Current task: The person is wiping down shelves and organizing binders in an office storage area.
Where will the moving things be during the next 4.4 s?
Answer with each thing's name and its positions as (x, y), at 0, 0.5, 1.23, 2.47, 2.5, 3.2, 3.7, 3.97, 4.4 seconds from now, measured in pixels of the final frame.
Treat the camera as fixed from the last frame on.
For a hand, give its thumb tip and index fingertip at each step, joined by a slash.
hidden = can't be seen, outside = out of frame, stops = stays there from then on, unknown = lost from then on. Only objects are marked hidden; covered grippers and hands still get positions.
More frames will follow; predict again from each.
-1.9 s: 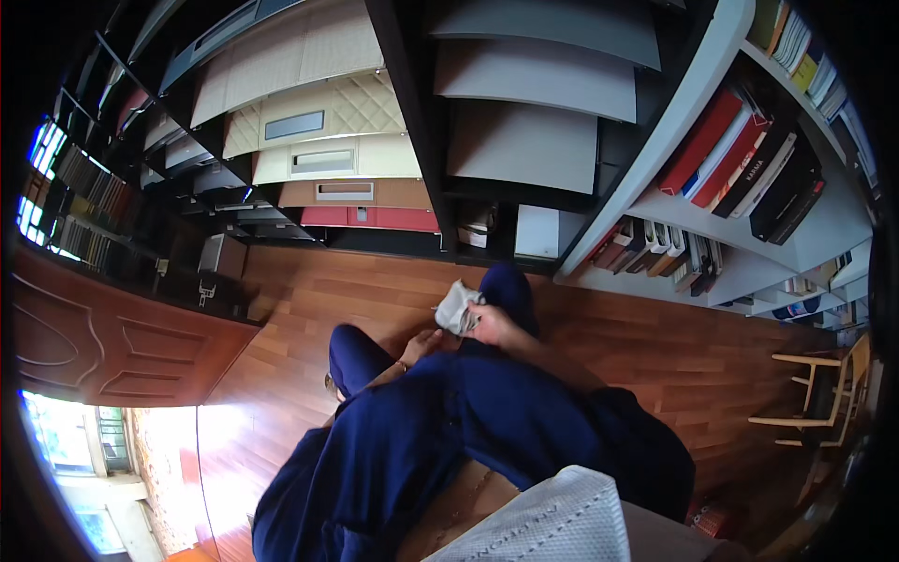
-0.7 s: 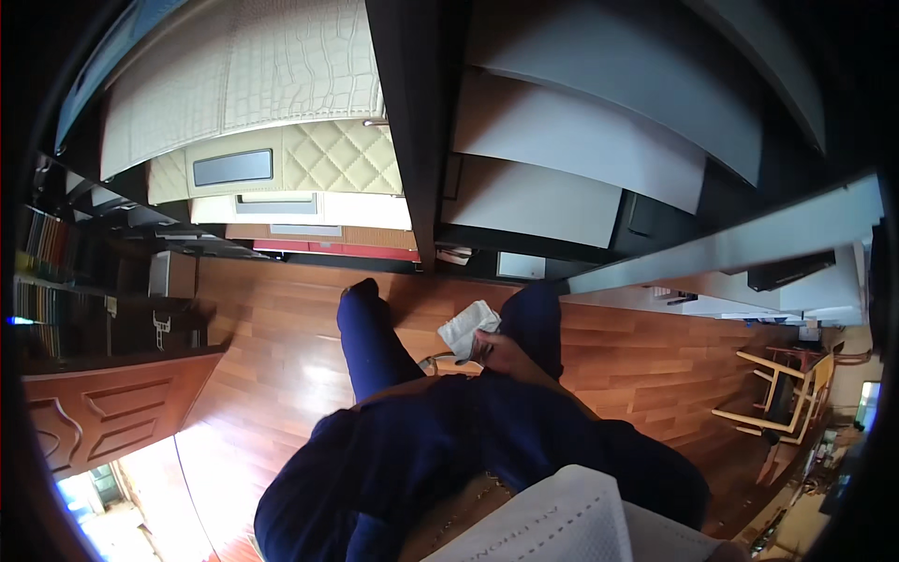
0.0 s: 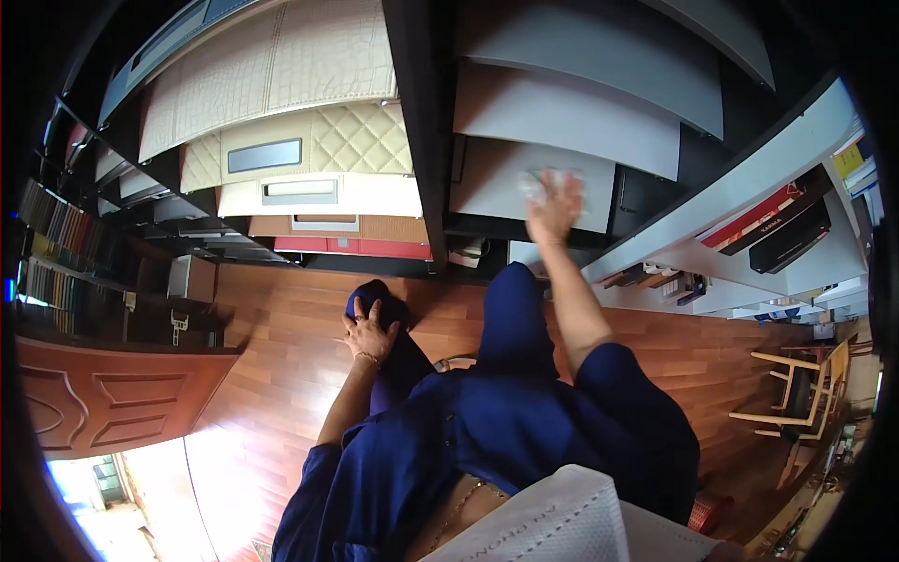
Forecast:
white cleaning cloth: (542, 187) (584, 167) (444, 178) (482, 233) (493, 234) (609, 174) (582, 167) (568, 165) (544, 160)
left hand: (397, 326)/(378, 300) (392, 307)/(369, 284) (400, 295)/(379, 274) (408, 295)/(390, 270) (408, 294)/(390, 270) (416, 289)/(398, 263) (405, 289)/(384, 266) (409, 284)/(389, 262) (396, 295)/(374, 275)
right hand: (528, 201)/(541, 174) (572, 168)/(591, 154) (466, 157)/(470, 141) (486, 252)/(478, 225) (499, 251)/(491, 226) (609, 185)/(607, 162) (620, 131)/(624, 119) (636, 142)/(638, 130) (557, 157)/(559, 143)

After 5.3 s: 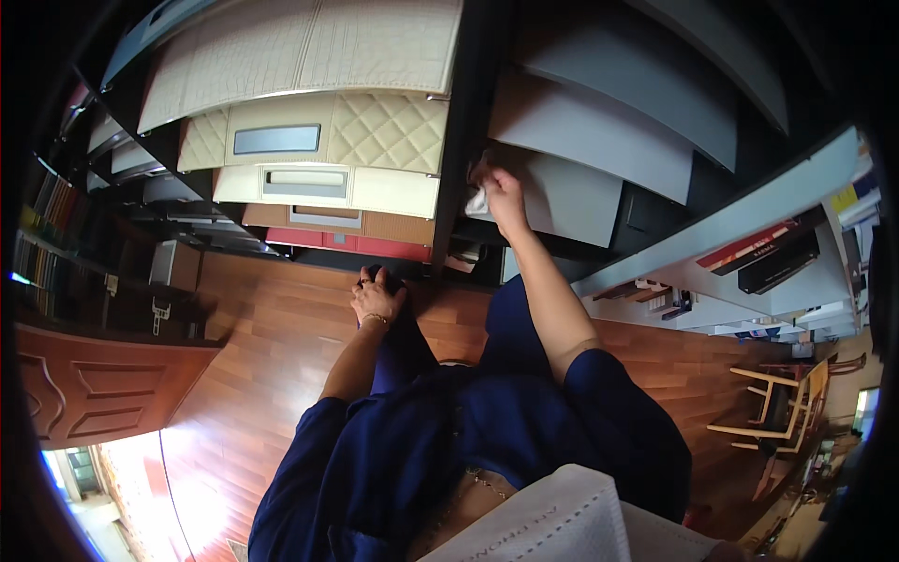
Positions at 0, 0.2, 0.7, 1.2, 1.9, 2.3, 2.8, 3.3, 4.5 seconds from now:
white cleaning cloth: (479, 194) (506, 209) (574, 145) (596, 157) (522, 115) (524, 118) (527, 122) (529, 127) (466, 115)
left hand: (403, 293)/(383, 269) (390, 290)/(370, 269) (352, 89)/(346, 49) (334, 21)/outside (353, 23)/(309, 2) (350, 22)/(309, 5) (353, 21)/(312, 3) (338, 23)/(305, 1) (331, 32)/(297, 11)
right hand: (484, 178)/(478, 175) (520, 210)/(519, 198) (574, 165)/(577, 142) (600, 176)/(604, 150) (532, 140)/(538, 108) (644, 105)/(654, 94) (483, 31)/(479, 24) (538, 161)/(530, 134) (490, 95)/(490, 81)

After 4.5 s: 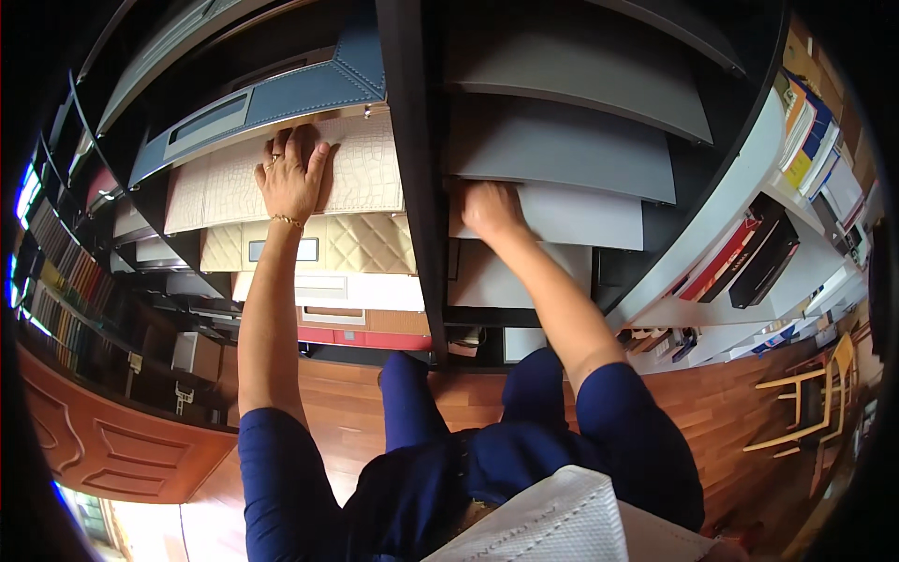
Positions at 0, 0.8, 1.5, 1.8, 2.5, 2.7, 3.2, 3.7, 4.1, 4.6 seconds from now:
white cleaning cloth: (458, 205) (480, 104) (686, 150) (538, 133) (563, 153) (500, 158) (673, 173) (631, 172) (586, 173) (514, 178)
right hand: (476, 185)/(476, 171) (471, 113)/(473, 99) (643, 125)/(654, 112) (499, 163)/(494, 126) (557, 193)/(558, 153) (487, 191)/(480, 158) (669, 187)/(676, 166) (594, 59)/(601, 35) (471, 83)/(471, 66) (556, 194)/(531, 179)

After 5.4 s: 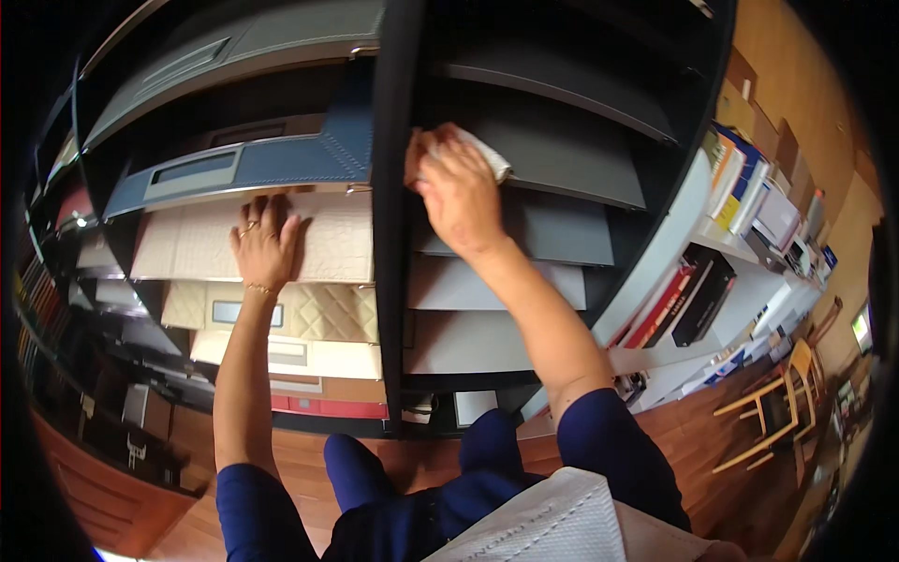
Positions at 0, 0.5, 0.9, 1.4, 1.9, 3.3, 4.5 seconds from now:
white cleaning cloth: (461, 155) (604, 166) (520, 117) (570, 121) hidden (604, 164) (471, 58)
right hand: (425, 186)/(422, 157) (598, 175)/(599, 157) (468, 116)/(467, 94) (559, 134)/(561, 106) (505, 80)/(510, 58) (601, 178)/(606, 152) (467, 76)/(457, 52)

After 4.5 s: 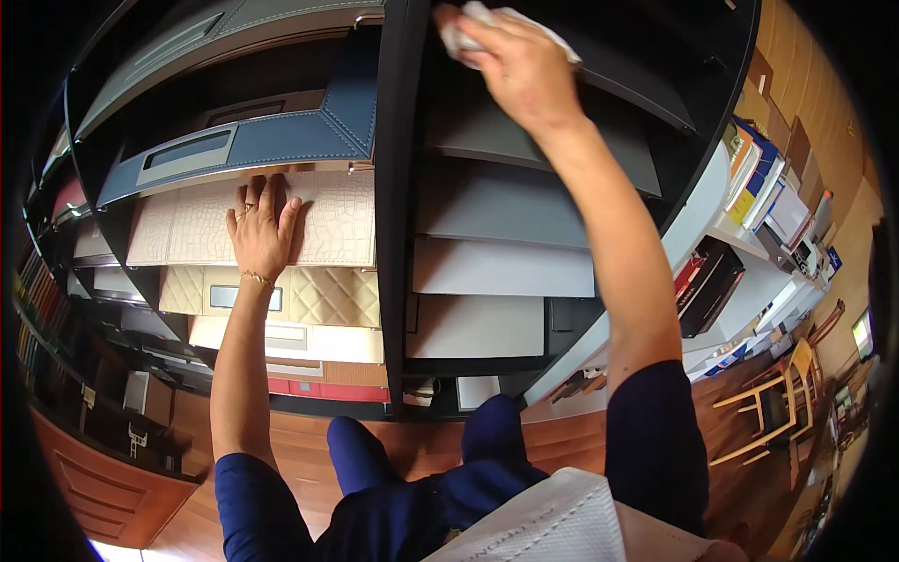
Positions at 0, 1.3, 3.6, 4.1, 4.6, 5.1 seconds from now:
white cleaning cloth: (485, 31) (527, 15) (385, 223) (388, 303) (388, 332) (403, 381)
right hand: (480, 49)/(470, 24) (522, 16)/outside (385, 250)/(376, 222) (391, 324)/(380, 302) (393, 339)/(400, 317) (414, 385)/(402, 360)

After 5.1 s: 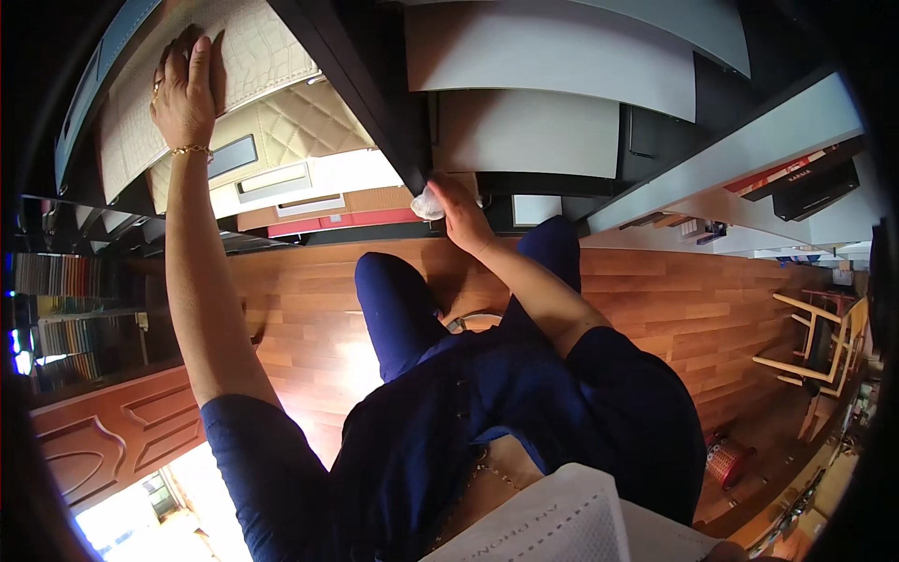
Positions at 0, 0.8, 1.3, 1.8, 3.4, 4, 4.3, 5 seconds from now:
white cleaning cloth: (431, 202) (599, 231) (842, 129) (749, 115) (691, 187) hidden hidden hidden
left hand: (203, 48)/(185, 34) (203, 66)/(181, 58) (635, 527)/(682, 516) (593, 539)/(599, 534) unknown
right hand: (446, 205)/(427, 177) (617, 236)/(608, 209) unknown

